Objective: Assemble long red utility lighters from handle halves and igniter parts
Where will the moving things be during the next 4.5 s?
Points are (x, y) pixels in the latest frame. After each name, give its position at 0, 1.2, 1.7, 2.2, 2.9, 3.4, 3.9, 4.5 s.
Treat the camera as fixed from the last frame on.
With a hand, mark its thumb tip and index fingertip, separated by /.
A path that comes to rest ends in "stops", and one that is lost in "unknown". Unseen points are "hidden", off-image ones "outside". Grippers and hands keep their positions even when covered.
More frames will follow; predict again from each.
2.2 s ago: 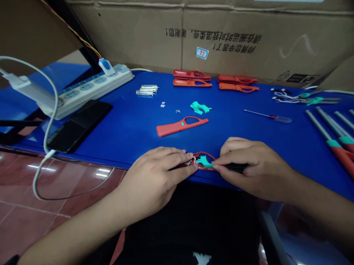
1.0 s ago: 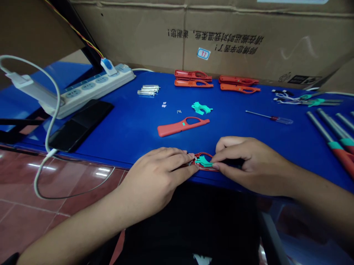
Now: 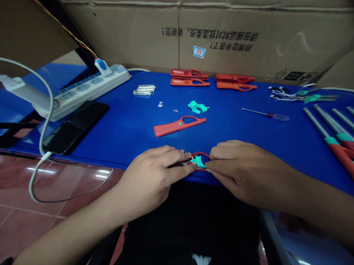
teal plastic trigger: (198, 162) (199, 158) (200, 157) (199, 158) (200, 158) (199, 157) (198, 156) (196, 154)
left hand: (177, 170)/(199, 167) (177, 162)/(184, 154) (173, 160)/(177, 159) (186, 163)/(188, 156) (177, 166)/(192, 157) (177, 169)/(193, 160) (175, 162)/(188, 155) (178, 155)/(186, 148)
right hand: (212, 169)/(211, 177) (204, 162)/(206, 168) (204, 162)/(206, 166) (206, 161)/(207, 165) (204, 162)/(191, 156) (203, 160)/(188, 157) (202, 159)/(188, 156) (201, 158)/(187, 154)

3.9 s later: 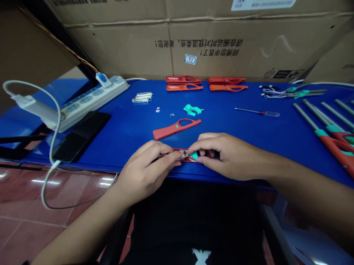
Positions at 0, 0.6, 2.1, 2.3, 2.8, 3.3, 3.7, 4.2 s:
left hand: (173, 162)/(184, 155) (175, 155)/(183, 148) (174, 160)/(182, 154) (175, 157)/(181, 155) (179, 152)/(181, 151) (172, 149)/(178, 143) (167, 147)/(172, 145) (192, 149)/(200, 144)
right hand: (198, 158)/(185, 156) (197, 157)/(184, 154) (189, 156)/(185, 160) (189, 156)/(187, 157) (190, 151)/(187, 154) (195, 161)/(185, 155) (195, 160)/(185, 156) (212, 159)/(204, 156)

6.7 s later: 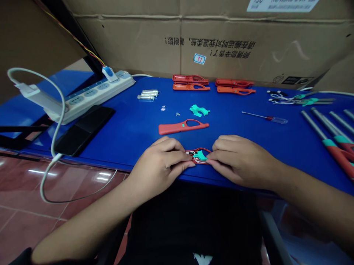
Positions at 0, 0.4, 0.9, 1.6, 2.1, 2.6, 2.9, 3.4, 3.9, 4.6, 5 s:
left hand: (194, 165)/(193, 161) (184, 161)/(192, 156) (182, 160)/(187, 151) (177, 161)/(192, 148) (180, 162)/(189, 153) (179, 162)/(190, 156) (179, 163)/(191, 159) (181, 161)/(189, 159) (168, 148)/(169, 146) (171, 148)/(172, 145) (198, 151)/(205, 144)
right hand: (210, 163)/(208, 163) (210, 162)/(207, 163) (211, 161)/(207, 161) (197, 157)/(193, 159) (195, 157)/(192, 157) (193, 159)/(195, 158) (193, 158)/(195, 158) (201, 166)/(191, 161) (202, 167)/(192, 160) (202, 165)/(193, 156) (218, 162)/(212, 163)

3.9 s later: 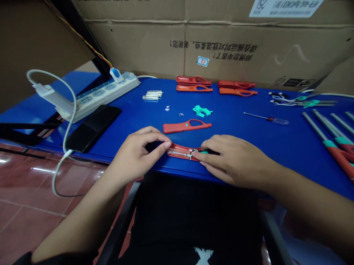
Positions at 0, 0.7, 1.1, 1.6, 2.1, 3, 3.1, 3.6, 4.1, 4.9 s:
open red lighter handle half with igniter parts: (192, 154) (194, 154) (199, 154) stops
teal plastic trigger: (204, 152) (201, 156) (207, 154) (211, 151) (215, 149) (219, 140) (219, 140) (219, 140) (219, 140) (212, 154)
left hand: (172, 145)/(174, 144) (175, 146)/(176, 143) (202, 149)/(208, 142) (203, 161)/(205, 161) (200, 161)/(204, 163) (200, 159)/(203, 161) (201, 159)/(203, 161) (201, 159)/(202, 161) (201, 159)/(203, 161) (196, 162)/(203, 162)
right hand: (204, 164)/(195, 158) (205, 162)/(196, 154) (220, 160)/(215, 161) (222, 155)/(218, 157) (228, 153)/(224, 155) (218, 162)/(216, 162) (217, 161)/(216, 162) (218, 161)/(218, 164) (230, 147)/(228, 143) (225, 158)/(221, 162)

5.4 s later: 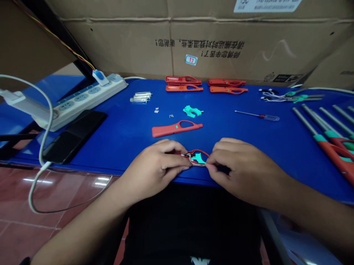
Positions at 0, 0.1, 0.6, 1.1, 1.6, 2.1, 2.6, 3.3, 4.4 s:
teal plastic trigger: (198, 158) (197, 158) (196, 157) (197, 159) (196, 159) (195, 157) (195, 158) (194, 158) (193, 153)
left hand: (187, 166)/(195, 167) (187, 166)/(195, 167) (186, 167)/(195, 166) (185, 167)/(195, 166) (186, 167)/(196, 166) (185, 167)/(194, 165) (186, 167)/(195, 166) (186, 166)/(195, 165) (190, 161)/(195, 149)
right hand: (208, 162)/(212, 172) (206, 163)/(211, 172) (207, 161)/(205, 168) (208, 160)/(205, 166) (206, 159)/(204, 166) (205, 161)/(204, 168) (205, 162)/(207, 171) (199, 159)/(200, 166) (198, 153)/(199, 160)

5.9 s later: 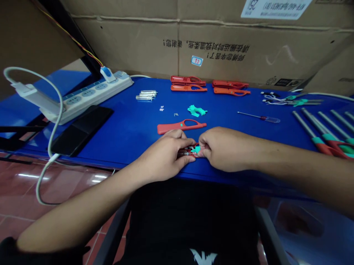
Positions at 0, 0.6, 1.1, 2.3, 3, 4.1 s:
left hand: (193, 158)/(198, 146) (193, 157)/(198, 146) (194, 159)/(199, 140) (178, 157)/(182, 152) (178, 156)/(180, 153) (178, 148)/(182, 146)
right hand: (203, 153)/(207, 158) (200, 152)/(206, 156) (215, 146)/(211, 148) (196, 149)/(188, 150) (193, 152)/(188, 156) (203, 150)/(190, 145)

